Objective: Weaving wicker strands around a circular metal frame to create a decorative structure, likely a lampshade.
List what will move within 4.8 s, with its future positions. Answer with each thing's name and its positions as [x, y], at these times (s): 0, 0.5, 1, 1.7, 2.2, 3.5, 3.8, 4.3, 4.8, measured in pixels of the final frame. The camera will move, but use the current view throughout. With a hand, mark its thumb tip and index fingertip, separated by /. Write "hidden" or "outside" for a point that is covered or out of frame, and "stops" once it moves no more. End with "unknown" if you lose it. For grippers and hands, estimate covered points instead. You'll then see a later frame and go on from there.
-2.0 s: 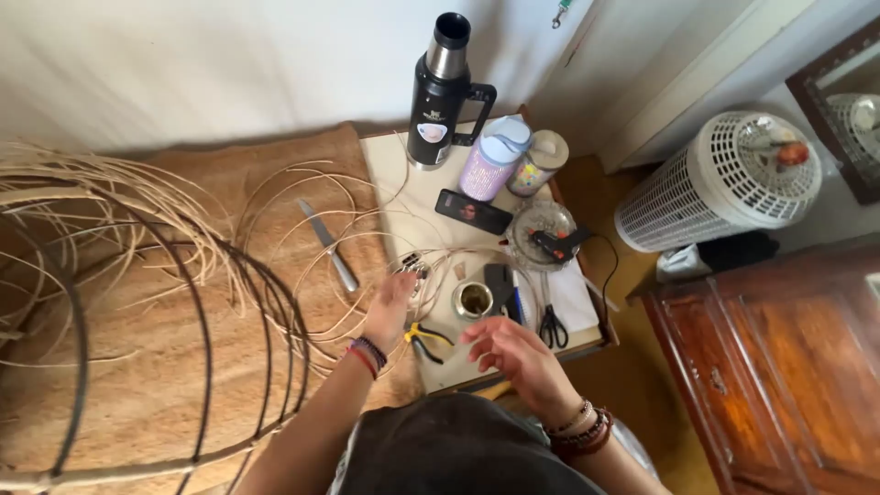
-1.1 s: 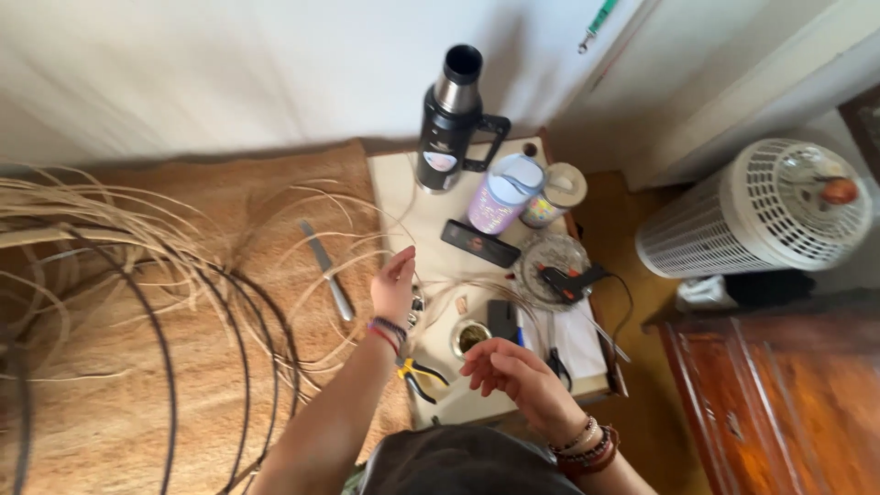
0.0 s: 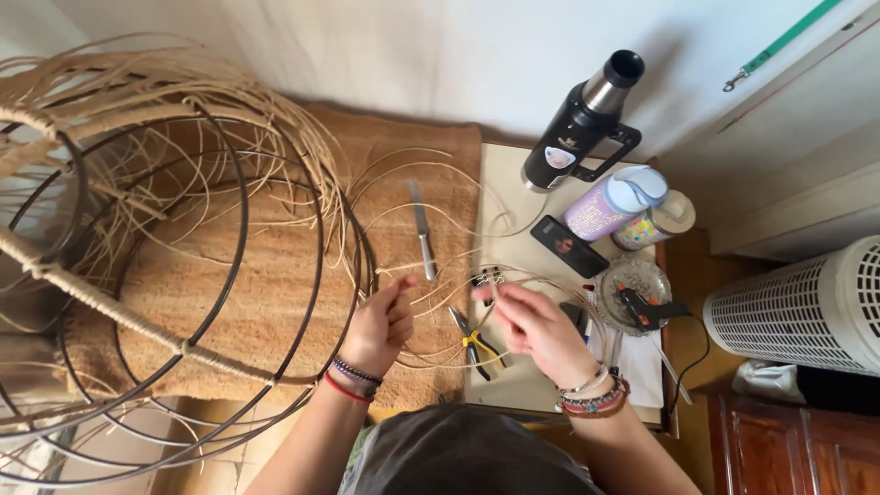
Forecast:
tan wicker strand: [443, 285] [432, 279] [461, 347] [395, 366] [383, 338] [188, 410] [159, 432] [154, 430] [257, 458]
left hand: [395, 282]/[416, 279] [404, 249]/[436, 261] [439, 370]/[442, 390] [394, 395]/[409, 411] [367, 356]/[387, 367] [149, 447]/[215, 373] [135, 461]/[203, 401] outside/[58, 413] [241, 472]/[237, 407]
right hand: [499, 300]/[477, 290] [472, 315]/[460, 326] [489, 270]/[466, 279] [414, 320]/[379, 311] [388, 361]/[377, 337] [216, 419]/[227, 431] [178, 447]/[198, 465] [300, 424]/[290, 430] [275, 456]/[289, 469]

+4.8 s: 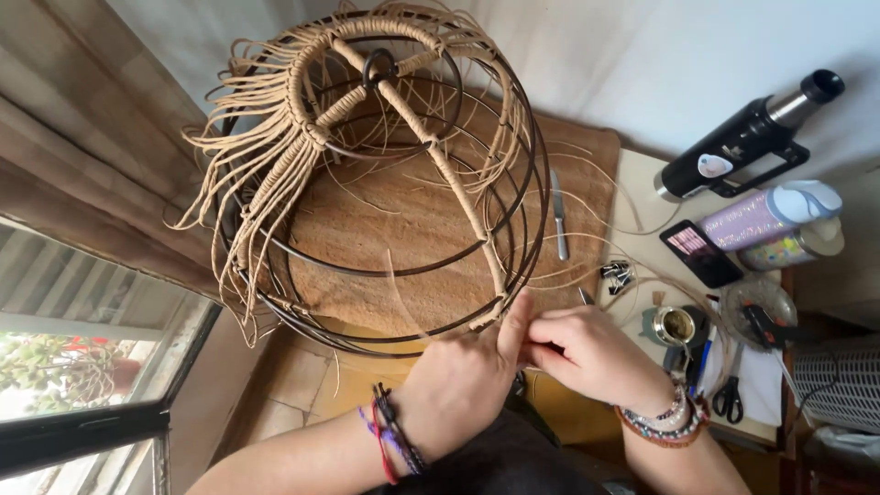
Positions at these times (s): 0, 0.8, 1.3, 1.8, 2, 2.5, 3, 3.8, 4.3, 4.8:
tan wicker strand: [520, 344] [475, 321] [459, 331] [449, 328] [452, 321] [443, 294] [466, 249] [416, 237] [408, 228] [404, 208]
left hand: [507, 352]/[524, 294] [430, 346]/[444, 334] [450, 346]/[429, 342] [468, 339]/[441, 329] [431, 330]/[417, 336] [420, 319]/[433, 339] [412, 285]/[417, 266] [385, 156]/[408, 182] [386, 189]/[393, 156] [388, 195]/[400, 225]
right hand: [526, 348]/[539, 361] [506, 315]/[500, 319] [479, 319]/[476, 327] [455, 333]/[460, 344] [481, 299]/[476, 302] [440, 325]/[413, 297] [455, 270]/[446, 281] [409, 237]/[401, 272] [404, 229]/[396, 260] [388, 197]/[384, 229]

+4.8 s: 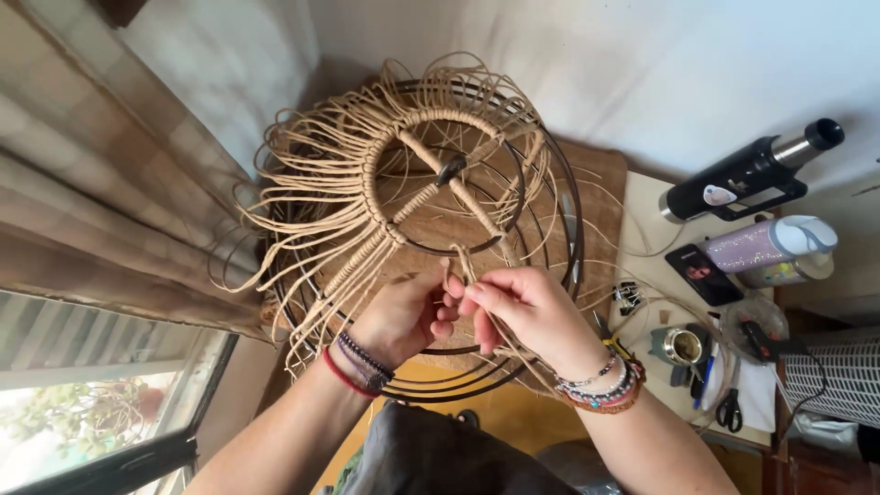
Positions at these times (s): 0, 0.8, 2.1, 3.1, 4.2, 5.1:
tan wicker strand: [472, 286] [477, 287] [460, 284] [441, 323] [456, 322] [450, 353]
left hand: [447, 264]/[460, 294] [442, 270]/[466, 276] [414, 226]/[436, 231] [441, 273]/[464, 282] [446, 282]/[464, 295] [438, 317]/[462, 320]
right hand: [467, 288]/[465, 318] [479, 300]/[473, 328] [557, 349]/[545, 361] [450, 420]/[446, 429] [419, 389]/[410, 385] [509, 381]/[493, 378]

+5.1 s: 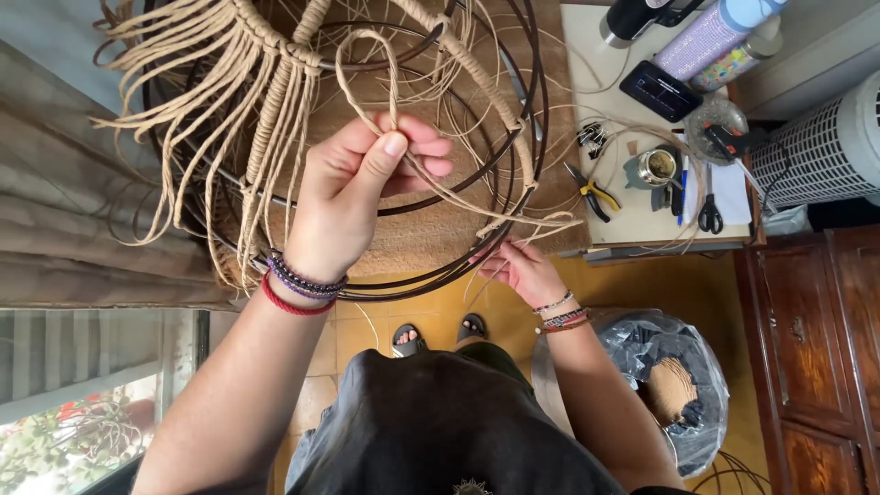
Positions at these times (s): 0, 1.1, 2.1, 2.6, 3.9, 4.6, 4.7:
tan wicker strand: [429, 182] [460, 216] [646, 180] [719, 210] [269, 395] hidden hidden
left hand: [401, 138]/[431, 137] [445, 172]/[475, 175] [632, 116]/[645, 107] [744, 206]/[723, 188] [324, 393]/[306, 398] [430, 281]/[439, 264] [510, 241]/[522, 232]
right hand: [503, 245]/[486, 248] [502, 250]/[500, 246] [710, 231]/[692, 232] [736, 214]/[722, 219] [383, 360]/[339, 346] [455, 245]/[438, 223] [518, 224]/[508, 208]

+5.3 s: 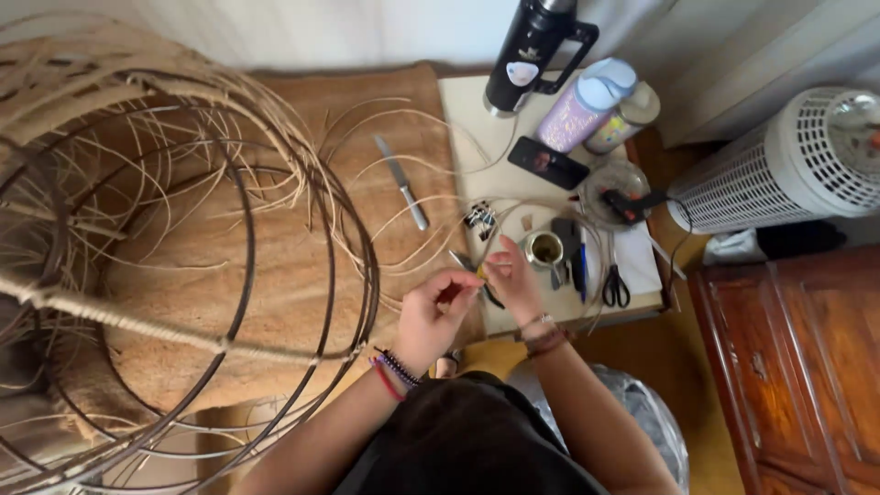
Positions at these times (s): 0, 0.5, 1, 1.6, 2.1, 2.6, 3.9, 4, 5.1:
tan wicker strand: hidden [463, 226] [463, 245] [441, 259] [480, 219] [492, 250] [474, 243] [481, 244] [454, 238]
left hand: [473, 290]/[482, 282] [448, 251]/[450, 241] [418, 229]/[434, 224] [415, 220]/[423, 205] [373, 197]/[391, 182] [491, 277]/[486, 292] [476, 267]/[476, 270] [477, 277]/[479, 276] [440, 253]/[447, 212]
right hand: [485, 262]/[503, 239] [479, 218]/[483, 205] [481, 247]/[468, 256] [461, 268]/[448, 274] [516, 238]/[509, 225] [512, 221]/[509, 246] [488, 235]/[479, 250] [481, 234]/[469, 246] [458, 258]/[456, 273]

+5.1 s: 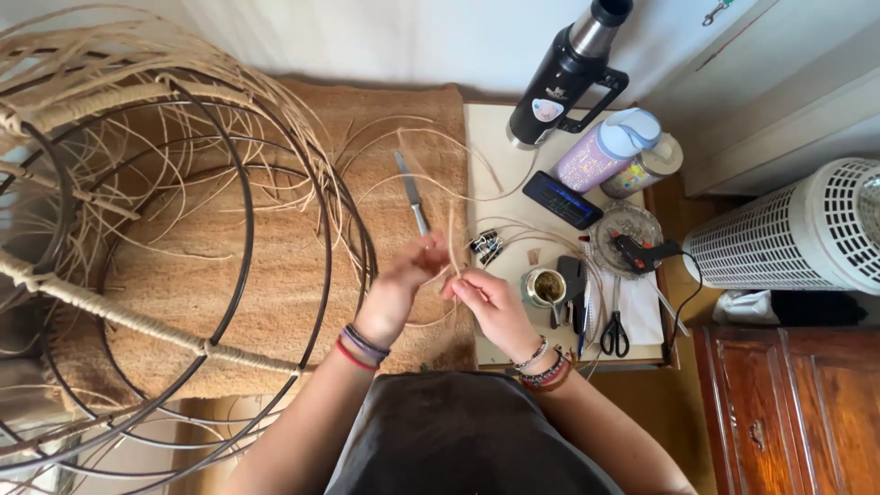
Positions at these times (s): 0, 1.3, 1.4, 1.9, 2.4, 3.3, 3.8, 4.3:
tan wicker strand: [452, 261] [465, 296] [460, 302] [424, 305] [442, 278] [441, 279] [399, 295] [399, 413]
left hand: [436, 275]/[450, 234] [446, 314]/[443, 315] [444, 324]/[445, 317] [396, 241]/[428, 238] [445, 268]/[472, 270] [441, 271]/[475, 272] [357, 261]/[389, 252] [408, 455]/[398, 422]
right hand: [453, 282]/[449, 297] [492, 269]/[467, 280] [487, 269]/[468, 286] [463, 300]/[442, 318] [449, 302]/[434, 320] [453, 303]/[443, 321] [439, 315]/[435, 319] [399, 446]/[400, 456]

